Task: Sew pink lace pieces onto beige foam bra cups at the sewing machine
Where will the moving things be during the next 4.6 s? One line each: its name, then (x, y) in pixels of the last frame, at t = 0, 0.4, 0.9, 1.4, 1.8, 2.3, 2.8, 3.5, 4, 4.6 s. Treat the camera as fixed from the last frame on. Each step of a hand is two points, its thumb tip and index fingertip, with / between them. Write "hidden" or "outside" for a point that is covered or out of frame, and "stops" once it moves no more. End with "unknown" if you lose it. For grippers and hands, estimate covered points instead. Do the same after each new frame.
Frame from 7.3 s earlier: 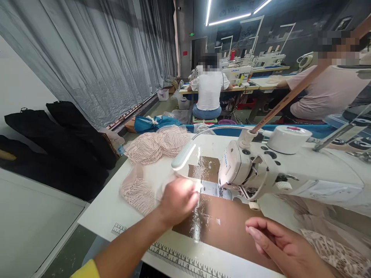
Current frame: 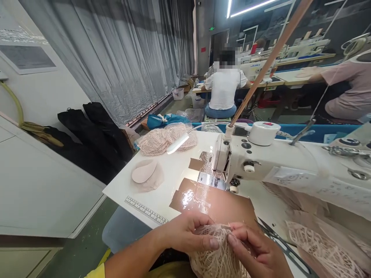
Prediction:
beige foam bra cup with pink lace: (216, 253) (206, 242) (200, 238) (199, 233) (171, 166) (196, 188) (197, 182) (197, 178) (194, 186) (203, 218)
left hand: (218, 246)/(214, 242) (211, 232)/(207, 230) (203, 223)/(200, 226) (205, 216)/(200, 220) (174, 163)/(172, 170) (212, 204)/(209, 209) (213, 191)/(217, 189) (209, 185)/(216, 180) (195, 194)/(207, 194) (210, 206)/(217, 200)
right hand: (228, 234)/(231, 251) (219, 224)/(220, 238) (220, 214)/(217, 207) (206, 210)/(210, 222) (236, 210)/(235, 210) (224, 203)/(212, 197) (231, 201)/(216, 190) (231, 203)/(215, 190) (225, 200)/(216, 194) (228, 203)/(216, 194)

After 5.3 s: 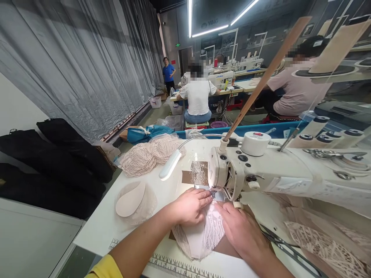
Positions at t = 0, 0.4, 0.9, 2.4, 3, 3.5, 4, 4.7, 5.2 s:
beige foam bra cup with pink lace: (200, 228) (193, 216) (194, 218) (191, 215) (191, 206) (192, 198) (190, 190) (193, 211) (195, 214)
left hand: (203, 215)/(214, 200) (207, 221)/(205, 225) (203, 227)/(210, 226) (205, 232)/(215, 218) (205, 218)/(214, 208) (207, 212)/(214, 209) (204, 201)/(213, 198) (203, 204)/(198, 203) (208, 215)/(212, 209)
right hand: (226, 213)/(214, 206) (232, 218)/(223, 214) (235, 249)/(217, 239) (241, 244)/(218, 227) (231, 225)/(217, 222) (231, 219)/(214, 209) (229, 214)/(213, 201) (226, 209)/(216, 201) (226, 213)/(214, 204)

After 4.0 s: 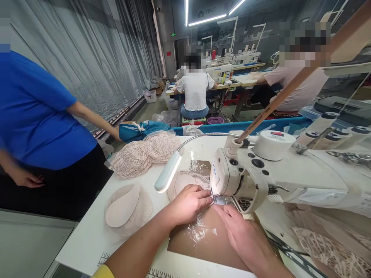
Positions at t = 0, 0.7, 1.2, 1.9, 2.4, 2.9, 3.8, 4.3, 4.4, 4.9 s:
beige foam bra cup with pink lace: (189, 193) (194, 219) (195, 222) (195, 209) (194, 200) stops
left hand: (205, 206)/(215, 202) (204, 210)/(199, 208) (211, 223)/(214, 215) (206, 223)/(217, 208) (211, 214)/(216, 206) (208, 212)/(213, 202) (212, 216)/(217, 212) (212, 218)/(215, 214) (214, 218)/(217, 213) (208, 212)/(207, 216)

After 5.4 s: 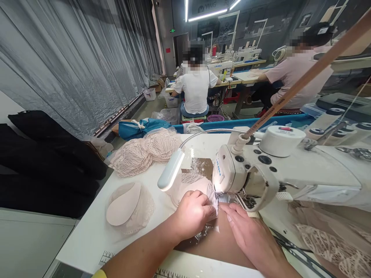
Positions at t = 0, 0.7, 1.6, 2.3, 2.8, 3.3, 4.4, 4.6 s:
beige foam bra cup with pink lace: (128, 208) (128, 208) (128, 208) (128, 208) (128, 208) (151, 244) (213, 242) (212, 240)
beige foam bra cup with pink lace: (193, 198) (192, 198) (192, 192) (189, 183) (184, 182) (178, 180) stops
left hand: (211, 212)/(214, 212) (216, 218)/(213, 215) (214, 209)/(217, 199) (204, 194)/(205, 182) (175, 188)/(168, 173) (144, 238)/(140, 234) (217, 229)/(220, 219) (217, 227)/(220, 208)

